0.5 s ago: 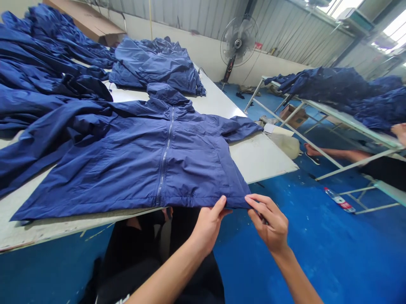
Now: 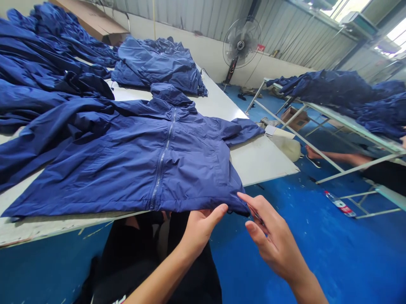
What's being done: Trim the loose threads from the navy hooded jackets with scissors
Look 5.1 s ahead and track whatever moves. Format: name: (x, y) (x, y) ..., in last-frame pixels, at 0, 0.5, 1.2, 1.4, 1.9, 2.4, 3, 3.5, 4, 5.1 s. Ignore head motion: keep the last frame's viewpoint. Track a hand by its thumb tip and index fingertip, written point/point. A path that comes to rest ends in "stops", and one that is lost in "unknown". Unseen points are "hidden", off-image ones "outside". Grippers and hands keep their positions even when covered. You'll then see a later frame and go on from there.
small black thread snips: (257, 218) (252, 219) (242, 207) (239, 207) (239, 207) (239, 206) (242, 206) (239, 205) (242, 205) (237, 217)
left hand: (227, 203)/(228, 195) (226, 202)/(232, 205) (228, 203)/(229, 203) (227, 204)/(231, 197) (227, 204)/(231, 195) (229, 205)/(232, 200) (232, 203)/(231, 206) (229, 204)/(233, 203) (229, 204)/(232, 204) (209, 252)/(223, 226)
right hand: (243, 218)/(236, 195) (236, 207)/(230, 206) (238, 209)/(232, 197) (237, 209)/(230, 197) (236, 208)/(229, 199) (237, 206)/(229, 200) (242, 209)/(235, 200) (240, 208)/(232, 201) (242, 208)/(236, 201) (230, 216)/(224, 204)

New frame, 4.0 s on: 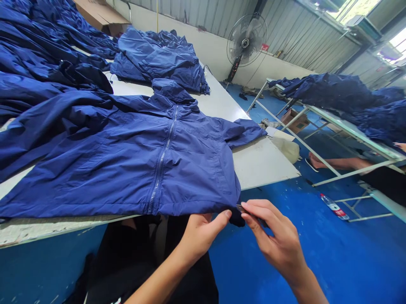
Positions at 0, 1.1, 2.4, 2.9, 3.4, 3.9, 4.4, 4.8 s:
navy hooded zip jacket: (164, 158) (163, 157) (173, 148) stops
small black thread snips: (246, 211) (238, 221) (257, 156) (237, 154) (211, 162) (205, 161) stops
left hand: (232, 210)/(234, 209) (208, 258)/(223, 231) (63, 174)/(66, 181) (97, 152)/(100, 147) (145, 193)/(146, 175) (117, 203)/(122, 199) stops
right hand: (245, 214)/(239, 207) (230, 221)/(225, 209) (243, 160)/(247, 161) (228, 155)/(232, 158) (202, 159)/(202, 163) stops

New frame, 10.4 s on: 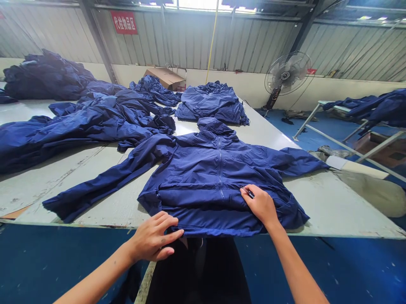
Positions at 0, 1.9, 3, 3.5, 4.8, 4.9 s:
navy hooded zip jacket: (220, 177) (221, 186) (218, 188) (220, 181) (215, 187) (216, 182)
small black thread snips: (249, 193) (340, 236) (246, 193) (234, 152) (217, 158) (217, 151)
left hand: (171, 253)/(185, 233) (164, 209)/(168, 192) (158, 231)/(163, 207) (198, 166)/(201, 162) (195, 159)/(193, 152) (197, 158)/(194, 151)
right hand: (243, 190)/(243, 193) (304, 225)/(296, 218) (243, 190)/(239, 185) (228, 150)/(227, 157) (215, 157)/(214, 159) (213, 149)/(213, 153)

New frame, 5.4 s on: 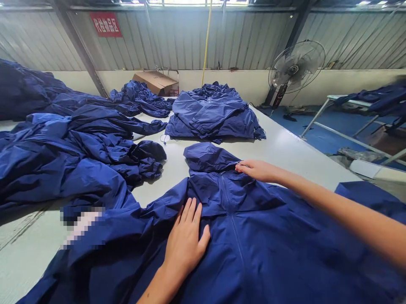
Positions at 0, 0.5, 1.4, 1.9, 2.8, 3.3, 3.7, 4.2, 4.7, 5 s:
navy hooded zip jacket: (237, 241) (239, 257) (246, 278) (251, 295) outside outside outside stops
small black thread snips: (244, 168) (241, 182) (263, 217) (267, 219) (269, 269) (254, 270) (250, 264) (250, 263) (251, 260) (314, 254)
left hand: (206, 227)/(204, 205) (205, 226)/(201, 204) (232, 222)/(229, 197) (232, 216)/(232, 213) (225, 218)/(226, 226) (229, 222)/(232, 228) (234, 223)/(235, 230) (240, 231)/(242, 219) (239, 225)/(240, 222) (238, 223)/(236, 216)
right hand: (235, 169)/(236, 177) (239, 188)/(234, 179) (250, 218)/(240, 209) (254, 223)/(246, 219) (263, 244)/(255, 243) (248, 251)/(242, 245) (244, 252)/(239, 245) (244, 253)/(240, 245) (243, 251)/(239, 242) (289, 234)/(288, 219)

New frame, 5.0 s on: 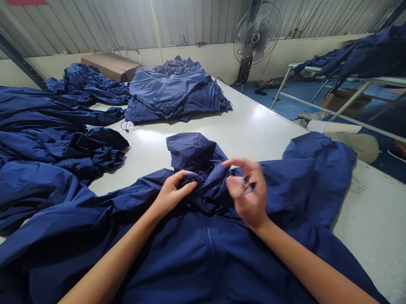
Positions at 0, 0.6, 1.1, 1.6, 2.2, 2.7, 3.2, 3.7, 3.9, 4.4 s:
small black thread snips: (248, 185) (219, 190) (217, 187) (215, 188) (210, 187) stops
left hand: (197, 182)/(198, 178) (199, 191)/(200, 187) (199, 188)/(199, 186) (200, 190)/(197, 190) (200, 190)/(196, 191) (202, 191)/(199, 192) stops
right hand: (230, 176)/(229, 162) (207, 189)/(207, 189) (209, 189)/(208, 179) (209, 188)/(206, 176) (208, 191)/(204, 178) stops

